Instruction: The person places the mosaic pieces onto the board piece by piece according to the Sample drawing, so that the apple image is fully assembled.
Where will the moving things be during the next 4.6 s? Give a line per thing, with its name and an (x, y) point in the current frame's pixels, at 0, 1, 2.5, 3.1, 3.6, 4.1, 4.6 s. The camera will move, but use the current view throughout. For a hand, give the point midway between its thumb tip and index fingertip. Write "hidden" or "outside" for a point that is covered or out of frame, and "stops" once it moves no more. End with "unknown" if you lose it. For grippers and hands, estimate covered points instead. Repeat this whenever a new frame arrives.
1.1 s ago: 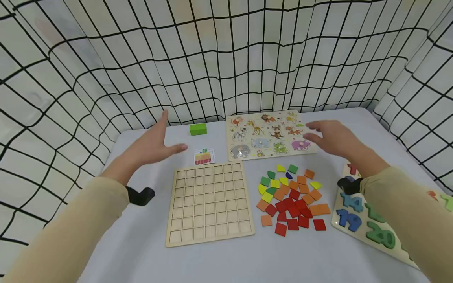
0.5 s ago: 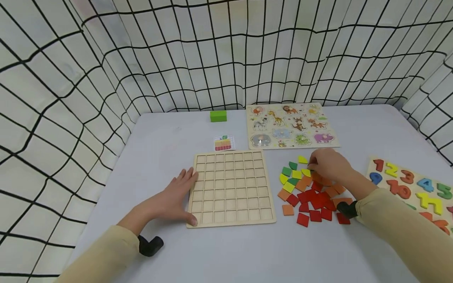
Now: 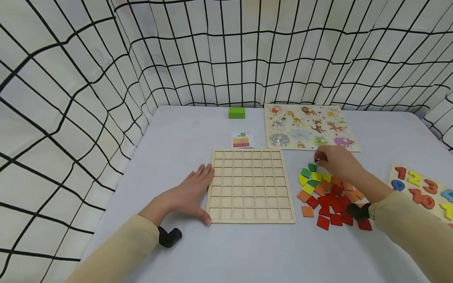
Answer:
green quarter-circle mosaic piece: (312, 167) (312, 167) (312, 167) (312, 167) (312, 167) (316, 166) (267, 155)

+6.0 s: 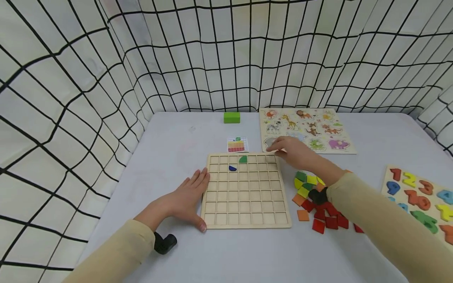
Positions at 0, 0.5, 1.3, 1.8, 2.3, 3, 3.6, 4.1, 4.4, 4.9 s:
green square mosaic piece: (330, 166) (331, 166) (290, 161) (252, 158) stops
green quarter-circle mosaic piece: (308, 186) (308, 186) (308, 186) (308, 186) (308, 186) (308, 186) (307, 185) (282, 174) (260, 166) (252, 167)
right hand: (263, 153) (317, 164) (280, 160) (244, 156) (243, 157) (295, 177) (295, 187) (272, 173) (252, 163) (246, 165)

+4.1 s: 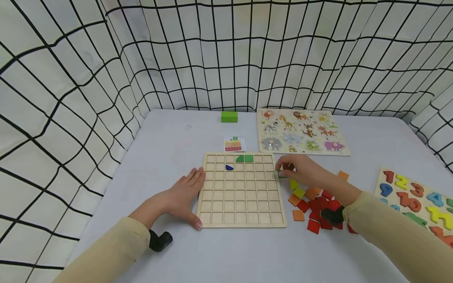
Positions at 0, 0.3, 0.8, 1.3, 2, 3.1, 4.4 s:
green quarter-circle mosaic piece: (279, 174) (257, 166) (249, 166) stops
green square mosaic piece: hidden hidden hidden hidden (296, 175) (241, 165) (240, 167)
right hand: (269, 173) (249, 162) (243, 165) (243, 165) (285, 175) (232, 161) (240, 166)

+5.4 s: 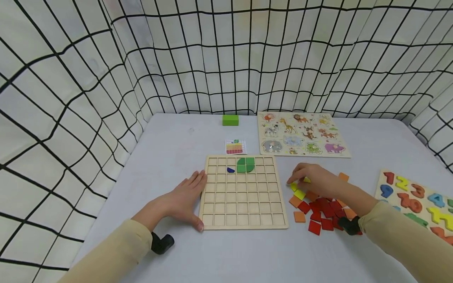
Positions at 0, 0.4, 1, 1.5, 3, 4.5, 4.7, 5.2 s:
yellow mosaic piece: (294, 187) (294, 186) (295, 185) (274, 178) (211, 180) stops
yellow mosaic piece: (306, 181) (306, 181) hidden hidden hidden (288, 174) (257, 175) (222, 178)
right hand: (283, 186) (283, 187) (283, 186) (265, 178) (204, 178) (278, 177) (250, 174) (213, 175)

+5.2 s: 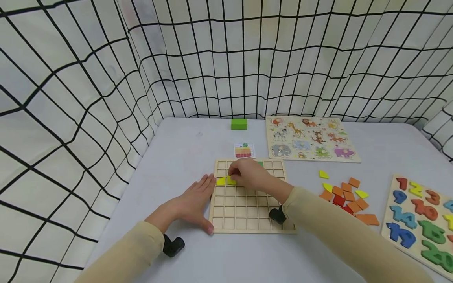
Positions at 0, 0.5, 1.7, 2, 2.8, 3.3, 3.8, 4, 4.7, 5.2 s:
yellow mosaic piece: (323, 175) (323, 175) (324, 175) (320, 173) (249, 181) (239, 182) stops
right hand: (222, 178) (220, 178) (310, 172) (308, 175) (239, 178) (230, 179) (232, 179) (247, 175) (311, 184) (314, 187)

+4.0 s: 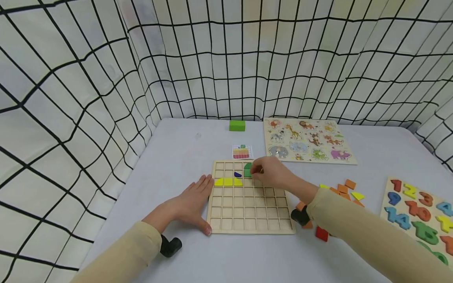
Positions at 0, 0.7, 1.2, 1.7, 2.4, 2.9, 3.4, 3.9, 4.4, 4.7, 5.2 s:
yellow mosaic piece: (323, 186) (324, 188) (325, 188) (321, 185) (253, 180) (248, 182) stops
yellow mosaic piece: (305, 199) (305, 199) (305, 199) (305, 199) (305, 199) (305, 199) (305, 199) (305, 199) (306, 198) (306, 197) (274, 182)
right hand: (244, 176) (308, 185) (311, 188) (308, 185) (245, 178) (239, 181) (243, 182) (295, 177) (297, 198) (295, 199) (265, 180)

